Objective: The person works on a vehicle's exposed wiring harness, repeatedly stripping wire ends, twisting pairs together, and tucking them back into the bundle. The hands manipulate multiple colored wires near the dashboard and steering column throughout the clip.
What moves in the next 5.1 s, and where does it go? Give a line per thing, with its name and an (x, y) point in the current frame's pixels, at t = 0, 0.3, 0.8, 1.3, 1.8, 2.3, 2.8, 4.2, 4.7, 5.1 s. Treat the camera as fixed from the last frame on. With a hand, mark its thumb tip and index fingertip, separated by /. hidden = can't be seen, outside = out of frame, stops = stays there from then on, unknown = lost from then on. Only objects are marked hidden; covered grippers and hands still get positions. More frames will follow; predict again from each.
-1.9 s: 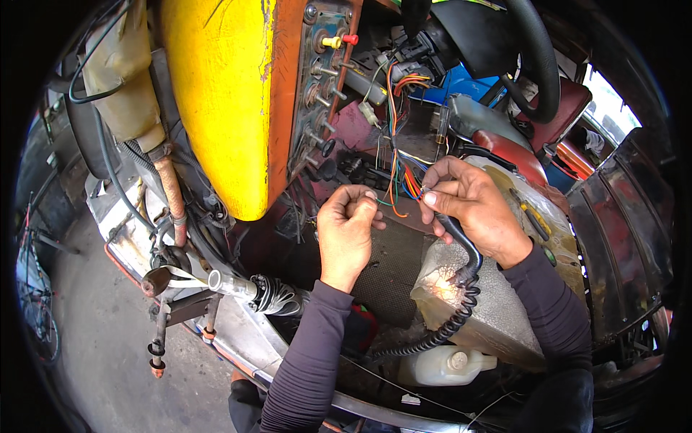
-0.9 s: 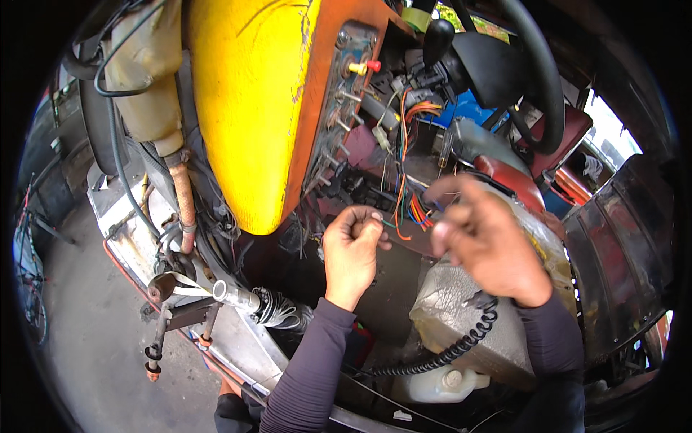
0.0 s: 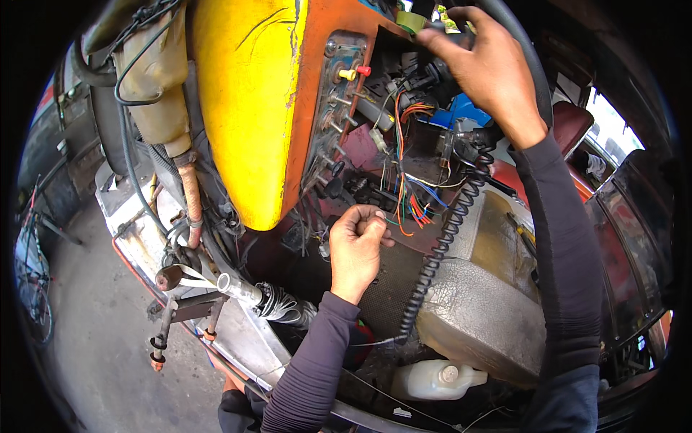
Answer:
black test light with coiled cord: (479, 146) (485, 218) (452, 311) (452, 306) (464, 265) (463, 265) (464, 265) (471, 354) (470, 356) (460, 355)
left hand: (379, 214)/(384, 217) (372, 213)/(378, 214) (377, 210)/(383, 214) (376, 212)/(380, 213) (378, 214)/(381, 214) (379, 213)/(383, 217) (376, 214)/(381, 217) (251, 363)/(271, 358) unknown
right hand: (427, 33)/(458, 15) (478, 130)/(443, 127) (414, 248)/(412, 230) (414, 241)/(415, 229) (431, 218)/(430, 200) (428, 216)/(430, 207) (426, 216)/(430, 208) (384, 323)/(386, 317) (392, 313)/(392, 303) (401, 305)/(398, 297)

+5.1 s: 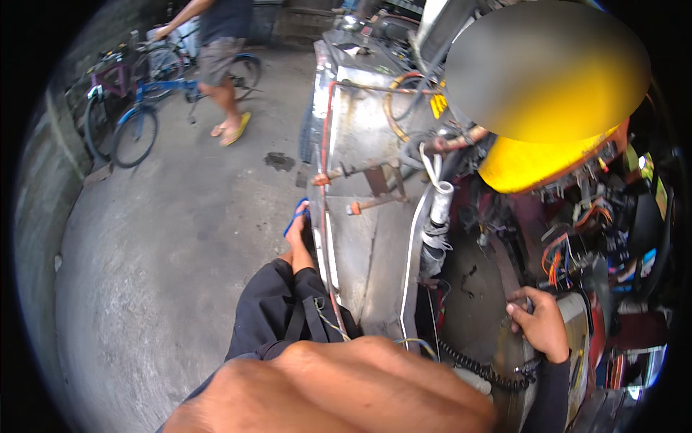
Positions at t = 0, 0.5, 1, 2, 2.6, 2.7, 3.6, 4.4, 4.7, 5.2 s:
black test light with coiled cord: (530, 363) (535, 352) (586, 364) (576, 362) (603, 347) stops
bundle of colored harness wires: (558, 263) (558, 263) (558, 263) (567, 270) (573, 267) (570, 264) (570, 263) (554, 259) (553, 256) (561, 242)
roll of black electrical tape: (568, 390) (568, 390) hidden hidden hidden hidden hidden hidden (603, 332) (563, 249)
right hand: (510, 309)/(511, 304) (521, 296)/(522, 297) (595, 314)/(591, 315) (576, 280)/(574, 280) (591, 274)/(589, 259) (587, 274)/(589, 266) (583, 275)/(588, 270) (558, 390)/(559, 399) (586, 355)/(592, 348) (545, 270)/(554, 264)

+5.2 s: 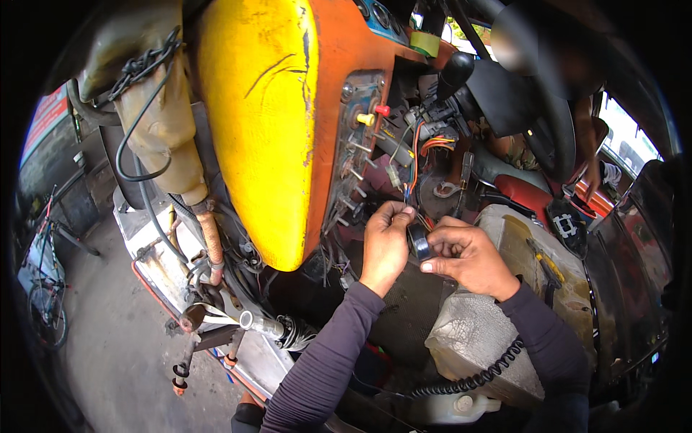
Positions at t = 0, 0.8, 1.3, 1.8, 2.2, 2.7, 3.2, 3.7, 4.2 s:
bundle of colored harness wires: (419, 214) (415, 215) (426, 224) (433, 228) (438, 231) (436, 234) (436, 237) (426, 220) (439, 221)
roll of black electrical tape: (419, 242) (415, 244) (405, 245) (455, 202) (452, 206) (449, 216) (447, 218) (448, 227) (441, 201)
left hand: (406, 208)/(413, 215) (406, 207)/(415, 214) (408, 208)/(417, 211) (419, 215)/(416, 205) (433, 215)/(422, 196) (427, 211)/(425, 207) (428, 218)/(423, 210) (419, 218)/(418, 215) (426, 220)/(421, 221)
right hand: (422, 270)/(428, 252) (439, 248)/(439, 236) (450, 248)/(434, 217) (462, 213)/(471, 197) (446, 217)/(459, 201) (444, 228)/(454, 208) (445, 227)/(458, 204) (439, 234)/(455, 216) (446, 235)/(450, 173)

